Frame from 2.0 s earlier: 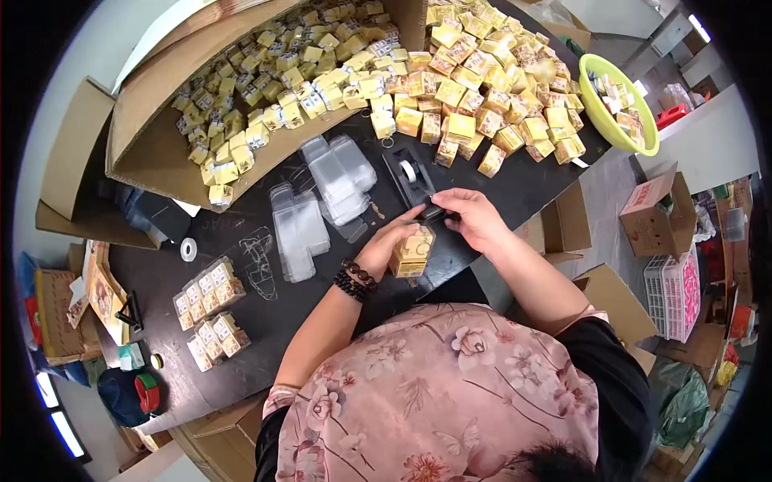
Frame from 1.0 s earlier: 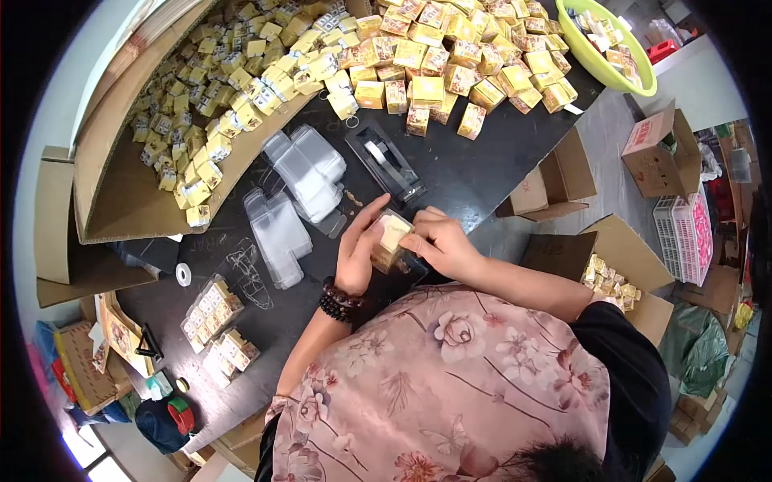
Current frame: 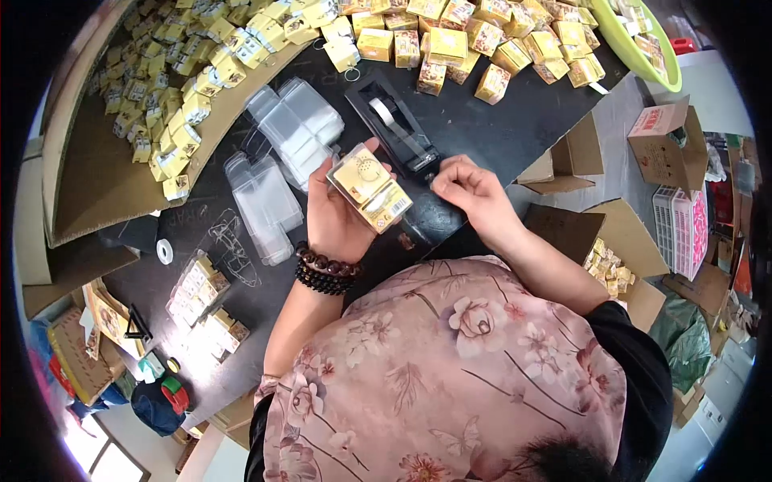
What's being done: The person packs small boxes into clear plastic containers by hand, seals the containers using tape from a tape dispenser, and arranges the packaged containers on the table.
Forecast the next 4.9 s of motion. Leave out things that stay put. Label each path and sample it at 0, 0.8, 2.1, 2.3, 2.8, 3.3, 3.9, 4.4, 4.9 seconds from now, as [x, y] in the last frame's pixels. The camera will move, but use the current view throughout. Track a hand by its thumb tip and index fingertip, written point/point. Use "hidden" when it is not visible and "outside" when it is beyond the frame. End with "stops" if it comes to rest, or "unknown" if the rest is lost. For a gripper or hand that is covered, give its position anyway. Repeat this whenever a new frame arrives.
clear plastic container packed with yellow boxes: [369, 188] [303, 267] [234, 315] stops
clear plastic container: hidden hidden [299, 252] [308, 248] [331, 265] [370, 271] [307, 267] [283, 283] [274, 290]
small yellow-orange printed box: [448, 46] [448, 46] [448, 46] [448, 46] [448, 46] [443, 58] [352, 241] [318, 242] [302, 254]
left hand: [324, 158]/[374, 141] [249, 291]/[259, 261] [312, 255]/[242, 232] [315, 258]/[285, 254] [355, 307]/[347, 304] [345, 295]/[354, 276] [297, 299]/[296, 268] [291, 308]/[280, 275] [276, 317]/[267, 286]
right hand: [434, 187]/[434, 191] [341, 292]/[351, 281] [315, 240]/[311, 241] [330, 244]/[318, 242] [365, 278]/[346, 238] [449, 78]/[450, 46] [348, 259]/[334, 233] [316, 258]/[306, 225] [290, 272]/[268, 243]

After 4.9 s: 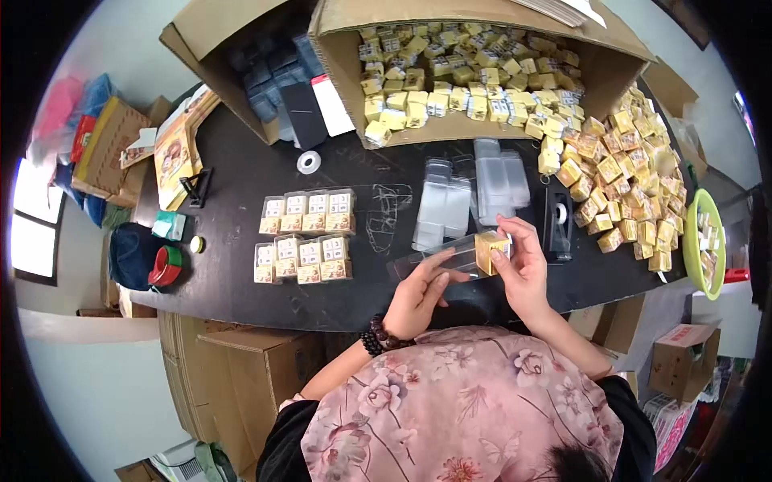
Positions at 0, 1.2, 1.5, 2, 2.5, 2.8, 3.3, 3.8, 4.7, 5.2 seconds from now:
clear plastic container: [464, 257] [442, 276] [443, 279] [438, 281] [455, 229] [415, 246] [395, 272] [373, 253] [431, 267] [444, 270]
small yellow-orange printed box: [491, 252] [444, 268] [444, 275] [441, 276] [464, 220] [422, 237] [374, 261] [371, 275] [428, 280] [443, 283]
small yellow and white keychain box: [416, 114] [416, 114] [416, 114] [416, 114] [416, 114] [416, 114] [416, 113] [425, 136] [437, 262] [442, 265]
left hand: [444, 276]/[452, 252] [438, 287]/[432, 251] [437, 284]/[433, 254] [435, 279]/[426, 243] [414, 274]/[416, 266] [406, 275]/[416, 251] [370, 261]/[367, 243] [354, 271]/[372, 252] [451, 290]/[433, 239] [453, 298]/[444, 245]
right hand: [492, 254]/[501, 226] [448, 277]/[450, 258] [453, 272]/[455, 266] [453, 257]/[448, 257] [472, 228]/[474, 200] [429, 259]/[426, 223] [418, 130]/[410, 108] [416, 130]/[411, 124] [471, 271]/[468, 258] [471, 270]/[475, 262]

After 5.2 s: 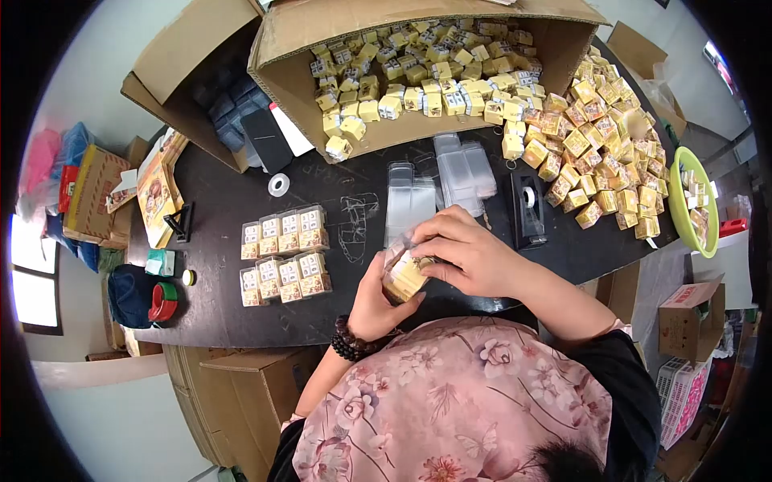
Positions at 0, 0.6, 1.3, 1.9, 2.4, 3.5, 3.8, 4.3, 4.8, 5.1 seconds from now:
clear plastic container: [404, 274] [405, 271] [404, 287] [401, 295] [395, 288] [413, 307] [437, 298] [523, 261] [531, 259] [542, 252]
small yellow-orange printed box: [402, 287] [400, 285] [397, 298] [394, 308] [391, 300] [416, 325] [438, 314] [518, 273] [527, 270] [539, 259]
small yellow and white keychain box: [408, 268] [410, 267] [405, 283] [400, 294] [395, 287] [409, 297] [438, 287] [529, 252] [538, 250] [549, 248]
left hand: [421, 298]/[404, 248] [421, 291]/[403, 250] [426, 303]/[418, 266] [422, 318]/[424, 290] [424, 307]/[416, 272] [428, 307]/[433, 271] [448, 305]/[446, 270] [512, 235]/[522, 231] [519, 236]/[528, 232] [526, 253]/[528, 227]
right hand: [427, 271]/[429, 262] [432, 261]/[434, 252] [442, 282]/[432, 276] [441, 286]/[434, 277] [431, 285]/[429, 279] [428, 292]/[435, 284] [449, 286]/[441, 279] [541, 235]/[542, 228] [537, 249]/[534, 252] [540, 262]/[537, 266]

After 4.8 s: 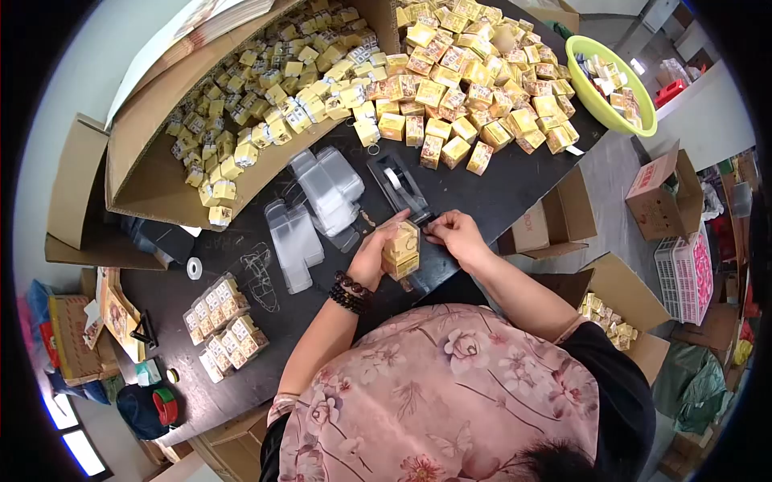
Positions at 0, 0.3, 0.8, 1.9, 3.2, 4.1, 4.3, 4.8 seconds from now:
clear plastic container: [402, 249] [397, 243] [402, 250] [366, 251] [189, 329] stops
clear plastic container: hidden hidden hidden hidden [285, 255] [299, 296] [314, 299] [334, 300]
small yellow-orange printed box: [402, 263] [396, 253] [402, 262] [379, 263] [194, 338] stops
small yellow and white keychain box: [403, 239] [399, 238] [403, 239] [357, 242] [185, 324] stops
left hand: [391, 226]/[407, 213] [401, 242]/[394, 213] [392, 229]/[404, 213] [316, 245]/[361, 229] [292, 247]/[262, 245] [306, 301]/[273, 286] [318, 314]/[304, 301] [341, 334]/[335, 325]
right hand: [430, 224]/[429, 227] [420, 244]/[420, 249] [427, 217]/[433, 216] [383, 270]/[400, 277] [340, 306]/[351, 300] [319, 296]/[324, 295] [327, 296]/[329, 293] [358, 324]/[339, 299]

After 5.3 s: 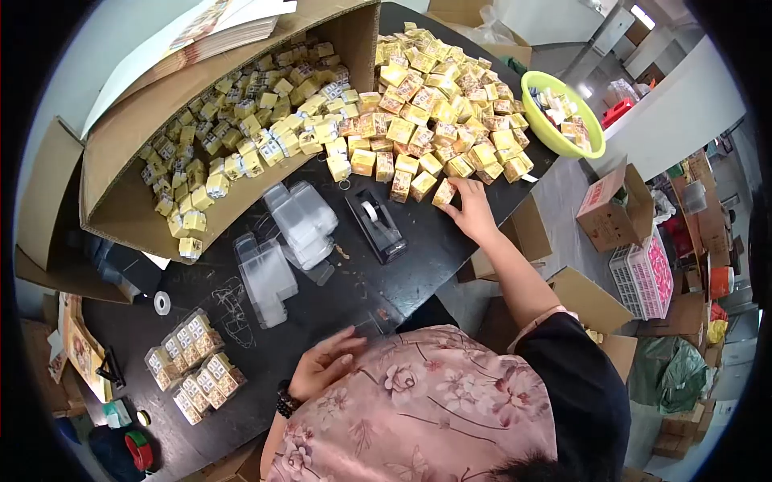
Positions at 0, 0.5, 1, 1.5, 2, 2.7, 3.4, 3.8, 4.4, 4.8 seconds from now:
clear plastic container: [359, 331] [288, 304] [290, 305] [285, 312] [301, 320] [301, 337] [348, 317] [385, 288] [386, 285] [380, 294]
small yellow-orange printed box: [444, 193] [330, 307] [327, 282] [302, 294] [311, 312] [309, 324] [353, 306] [388, 282] [380, 275] [374, 288]
left hand: [348, 361]/[350, 330] [333, 331]/[267, 283] [300, 333]/[290, 307] [305, 333]/[302, 313] [304, 346]/[277, 317] [304, 346]/[273, 316] [342, 317]/[338, 296] [385, 287]/[385, 270] [379, 296]/[383, 272] [380, 301]/[376, 271]
right hand: [445, 206]/[451, 179] [335, 305]/[313, 286] [332, 295]/[308, 264] [315, 300]/[301, 276] [317, 313]/[303, 293] [301, 319]/[294, 314] [385, 244]/[385, 231] [404, 236]/[403, 238] [397, 269]/[394, 275] [381, 283]/[398, 283]

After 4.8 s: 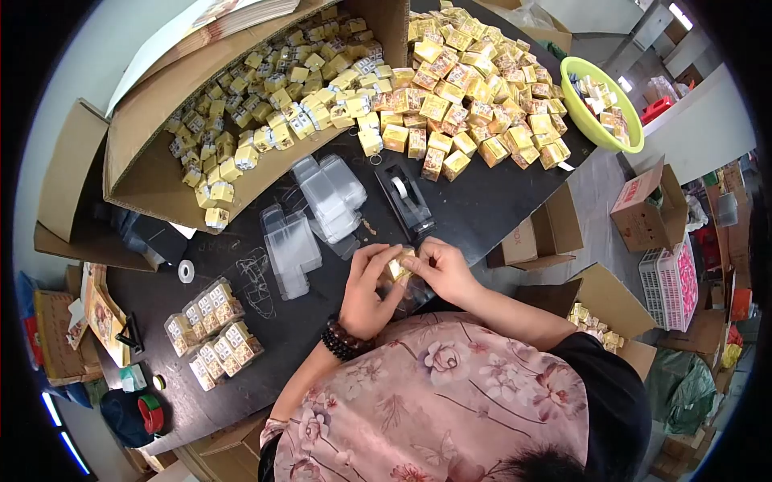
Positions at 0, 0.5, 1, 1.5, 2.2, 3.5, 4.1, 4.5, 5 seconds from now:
clear plastic container: [403, 274] [349, 251] [300, 329] [262, 309] [295, 326] [318, 335] [340, 331] [402, 254] [406, 257]
small yellow-orange printed box: [398, 266] [336, 269] [310, 346] [270, 318] [297, 339] [326, 352] [344, 346] [400, 265] [403, 269]
small yellow and white keychain box: [300, 125] [300, 125] [300, 126] [287, 171] [303, 321] [324, 320] [349, 317] [408, 243] [413, 247]
left hand: [402, 280]/[400, 249] [334, 264]/[340, 248] [317, 350]/[305, 315] [286, 323]/[263, 294] [324, 348]/[302, 305] [303, 330]/[321, 296] [326, 316]/[341, 289] [414, 248]/[407, 216] [413, 244]/[412, 216]
right hand: [405, 262]/[422, 263] [427, 204]/[428, 200] [303, 137]/[297, 123] [280, 186]/[270, 162] [313, 331]/[287, 317] [316, 314]/[324, 305] [350, 315]/[334, 308] [427, 220]/[426, 220] [426, 211]/[429, 213]

